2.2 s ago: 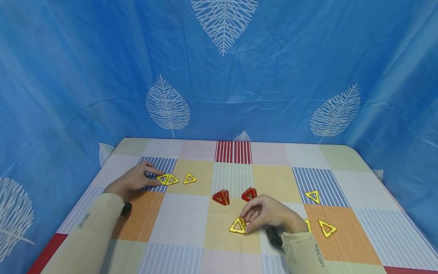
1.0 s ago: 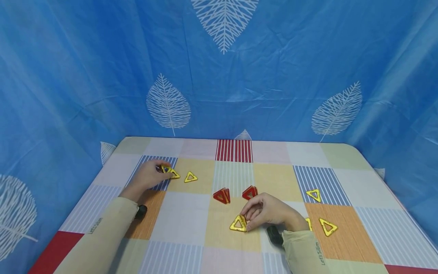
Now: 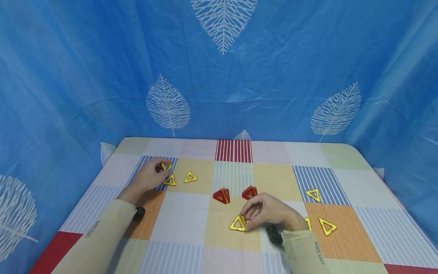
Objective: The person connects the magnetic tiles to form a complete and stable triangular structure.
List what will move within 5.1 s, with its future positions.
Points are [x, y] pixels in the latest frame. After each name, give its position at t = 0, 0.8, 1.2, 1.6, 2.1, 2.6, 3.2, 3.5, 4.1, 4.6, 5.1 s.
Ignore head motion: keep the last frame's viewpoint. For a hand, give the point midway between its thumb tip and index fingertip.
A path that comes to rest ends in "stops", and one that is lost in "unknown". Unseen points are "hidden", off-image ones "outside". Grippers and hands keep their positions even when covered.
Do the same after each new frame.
yellow and red magnetic triangle tile: [166, 166] [181, 170] [196, 186] [213, 203] [228, 214] [233, 218] [233, 217] [233, 217] [233, 220] [233, 226] [234, 226]
left hand: [171, 168] [187, 174] [203, 191] [218, 208] [233, 221] [238, 224] [239, 224] [239, 224] [237, 223] [241, 227] [241, 228]

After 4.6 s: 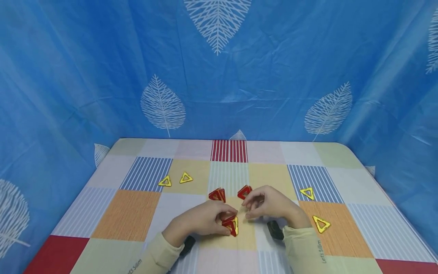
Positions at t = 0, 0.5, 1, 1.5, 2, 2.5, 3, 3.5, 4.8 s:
yellow and red magnetic triangle tile: [307, 193] [307, 193] [307, 193] [307, 193] [309, 194] [306, 193] [284, 200] [253, 216] [238, 221]
right hand: [247, 214] [288, 191] [313, 192] [313, 192] [314, 196] [309, 195] [287, 200] [255, 217] [239, 225]

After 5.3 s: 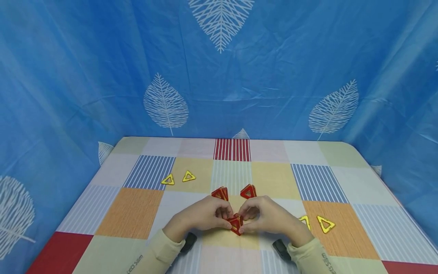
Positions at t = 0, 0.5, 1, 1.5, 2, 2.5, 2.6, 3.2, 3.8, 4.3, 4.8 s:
joined red and yellow magnetic triangle tiles: [235, 224] [234, 223] [234, 223] [235, 224] [236, 224] [237, 223] [238, 222] [245, 216] [250, 213] stops
yellow and red magnetic triangle tile: [168, 180] [168, 180] [168, 180] [168, 180] [168, 181] [173, 183] [178, 185] [219, 214] [224, 224] stops
left hand: [232, 225] [225, 223] [195, 190] [175, 181] [172, 182] [176, 185] [181, 187] [220, 217] [226, 228] [224, 226] [222, 228]
right hand: [240, 226] [237, 227] [237, 227] [235, 229] [236, 230] [237, 228] [238, 227] [246, 219] [251, 215] [251, 214] [269, 202]

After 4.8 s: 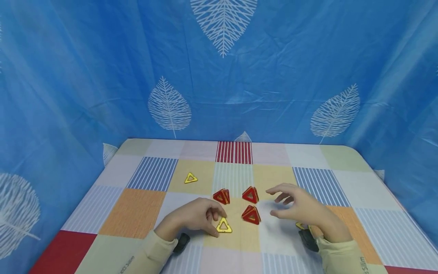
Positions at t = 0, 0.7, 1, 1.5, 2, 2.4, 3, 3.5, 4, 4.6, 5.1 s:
yellow and red magnetic triangle tile: [327, 228] [327, 228] [327, 228] [328, 228] [325, 222] [308, 219] [259, 226] [240, 229] [233, 227] [230, 223] [231, 223]
left hand: [223, 228] [224, 229] [224, 229] [224, 229] [224, 229] [224, 229] [225, 229] [226, 231] [226, 231] [225, 227] [215, 212]
right hand: [270, 204] [332, 223] [335, 230] [333, 231] [329, 224] [313, 218] [263, 227] [242, 231] [236, 229] [232, 227] [231, 226]

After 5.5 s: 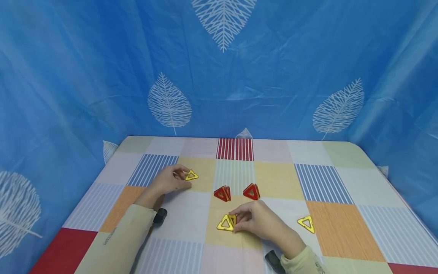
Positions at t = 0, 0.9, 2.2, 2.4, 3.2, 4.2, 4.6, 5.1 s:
yellow and red magnetic triangle tile: [192, 176] [193, 177] [211, 203] [218, 215] [221, 220] stops
left hand: [192, 179] [191, 179] [213, 202] [220, 214] [223, 221] stops
right hand: [232, 224] [232, 224] [232, 224] [232, 225] [231, 223] [229, 225] [232, 224] [257, 213]

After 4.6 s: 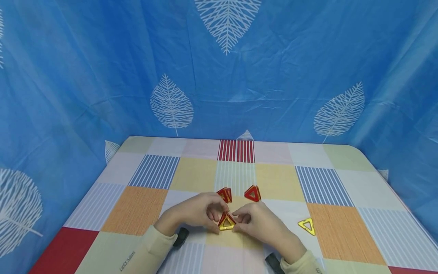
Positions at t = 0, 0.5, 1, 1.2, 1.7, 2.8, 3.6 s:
yellow and red magnetic triangle tile: [307, 225] [307, 225] [307, 225] [307, 225] [307, 226] [290, 224] hidden
right hand: [234, 224] [259, 214] [302, 220] [311, 223] [313, 224] [296, 225] unknown

